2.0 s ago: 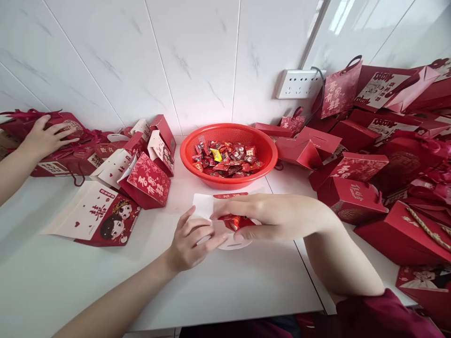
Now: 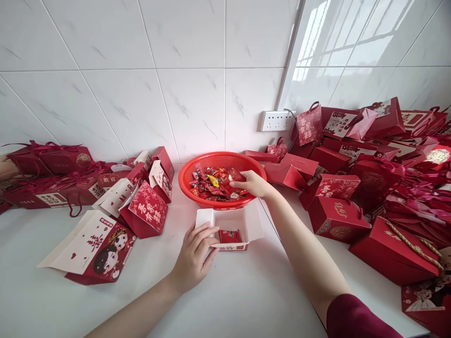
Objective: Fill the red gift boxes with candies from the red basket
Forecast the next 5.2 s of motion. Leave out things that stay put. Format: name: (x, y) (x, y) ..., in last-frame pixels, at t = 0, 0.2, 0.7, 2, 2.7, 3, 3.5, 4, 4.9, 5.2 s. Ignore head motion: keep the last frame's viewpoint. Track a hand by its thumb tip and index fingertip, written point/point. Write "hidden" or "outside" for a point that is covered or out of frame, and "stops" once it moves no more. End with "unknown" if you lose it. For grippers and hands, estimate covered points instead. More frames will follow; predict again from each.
small red gift box with white label: (230, 232) (228, 233) (230, 245) (221, 246) (226, 249) stops
long red candy packet: (237, 177) (239, 176) (245, 234) (220, 244) hidden hidden hidden hidden hidden hidden
red and white wrapped candy: hidden hidden hidden hidden (257, 210) (251, 227) (232, 202) (238, 212) (234, 202) (233, 203)
left hand: (212, 248)/(217, 244) (208, 248)/(217, 247) (208, 255)/(219, 254) (201, 261)/(214, 256) (223, 216)/(230, 212) (234, 211)/(230, 237) (226, 198)/(224, 218) (239, 214)/(231, 232) (224, 199)/(242, 218) (224, 198)/(240, 220)
right hand: (229, 184)/(228, 184) (231, 181)/(229, 180) (254, 224)/(252, 221) (219, 188)/(219, 185) (256, 227)/(254, 205) (250, 245)/(246, 219) (238, 206)/(238, 215) (240, 202)/(245, 216) (240, 215)/(233, 190) (241, 215)/(232, 191)

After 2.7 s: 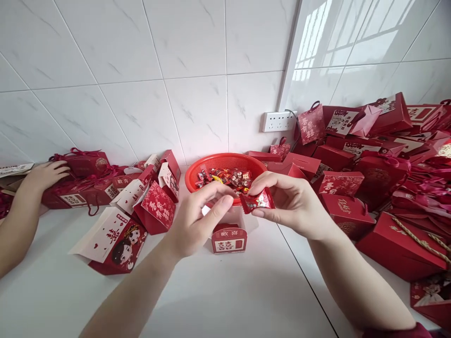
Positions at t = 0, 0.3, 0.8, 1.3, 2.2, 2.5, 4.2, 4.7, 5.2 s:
small red gift box with white label: (229, 235) (229, 235) (229, 235) (229, 235) (229, 235) (229, 235) (239, 244) (241, 243) (244, 242)
red and white wrapped candy: (256, 201) (251, 215) (235, 196) (241, 204) (237, 195) (236, 196) hidden hidden hidden
left hand: (227, 207)/(233, 205) (236, 201)/(233, 224) (230, 193)/(229, 211) (242, 207)/(235, 223) (228, 193)/(244, 210) (228, 192)/(243, 212) (230, 243)/(232, 218) (242, 253)/(242, 245) (236, 246)/(240, 229)
right hand: (256, 215)/(253, 196) (250, 231)/(246, 206) (240, 198)/(241, 208) (242, 195)/(247, 208) (242, 207)/(236, 184) (243, 207)/(235, 186) (255, 248)/(227, 212) (266, 214)/(248, 223) (270, 211)/(253, 220)

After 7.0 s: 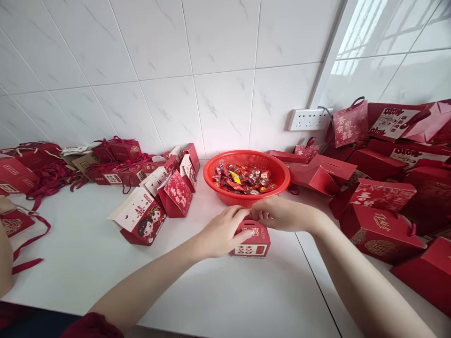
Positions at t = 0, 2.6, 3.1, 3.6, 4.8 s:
small red gift box with white label: (252, 239) (358, 173) hidden hidden (330, 173)
red floral gift box: (377, 196) hidden (365, 191) (366, 191) (254, 230)
left hand: (253, 230)/(253, 214) (192, 214)/(203, 199) (269, 252)/(279, 235) (269, 251)/(280, 234) (239, 224)/(247, 229)
right hand: (260, 222)/(256, 226) (344, 180)/(353, 170) (391, 187)/(373, 172) (387, 187)/(372, 170) (263, 214)/(270, 229)

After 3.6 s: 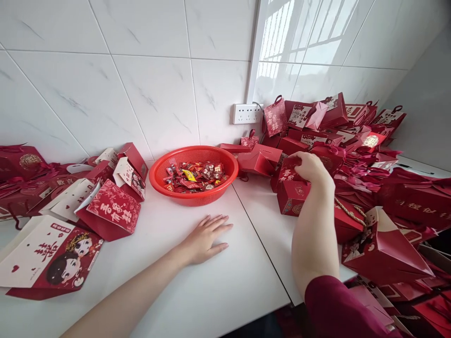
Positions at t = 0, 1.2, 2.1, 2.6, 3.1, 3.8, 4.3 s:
red floral gift box: (289, 173) (195, 237) (206, 253) (200, 202) (190, 152) (193, 239) (190, 235)
left hand: (227, 245)/(234, 226) (186, 235)/(197, 236) (193, 297)/(205, 301) unknown
right hand: (299, 168)/(290, 157) (210, 216)/(219, 229) (234, 249)/(238, 275) (208, 167)/(213, 167) (208, 164)/(214, 167) (226, 168)/(220, 170) (206, 176)/(208, 173)

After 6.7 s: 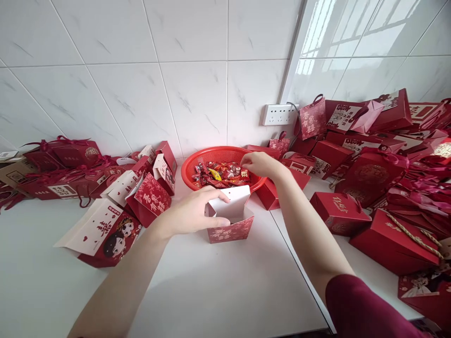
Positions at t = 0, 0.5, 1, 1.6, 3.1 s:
red floral gift box: (230, 221) (231, 222) (228, 229) (237, 227) (237, 233)
left hand: (229, 223)/(228, 204) (230, 228)/(230, 208) (231, 217)/(229, 205) (229, 237)/(238, 223) (224, 245)/(233, 229)
right hand: (245, 166)/(243, 167) (238, 175)/(239, 171) (247, 165)/(245, 156) (237, 181)/(239, 179) (273, 201)/(251, 214)

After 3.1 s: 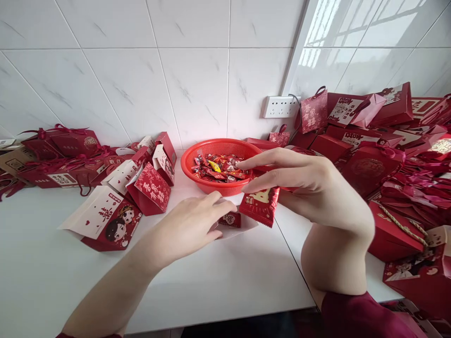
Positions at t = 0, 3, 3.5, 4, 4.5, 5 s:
red floral gift box: (233, 218) (229, 213) (232, 211) (226, 204) stops
red candy packet with cream print: (259, 204) (225, 215) (225, 215) hidden hidden hidden
orange-red candy packet: hidden hidden (236, 166) (263, 149) hidden hidden
left hand: (220, 229)/(230, 215) (220, 224)/(235, 210) (221, 225)/(236, 212) (221, 195)/(225, 186) (219, 197)/(223, 166) (217, 218)/(222, 198)
right hand: (267, 184)/(245, 195) (238, 170)/(238, 167) (240, 164)/(241, 164) (292, 143)/(281, 135) (241, 193)/(231, 169) (239, 205)/(247, 196)

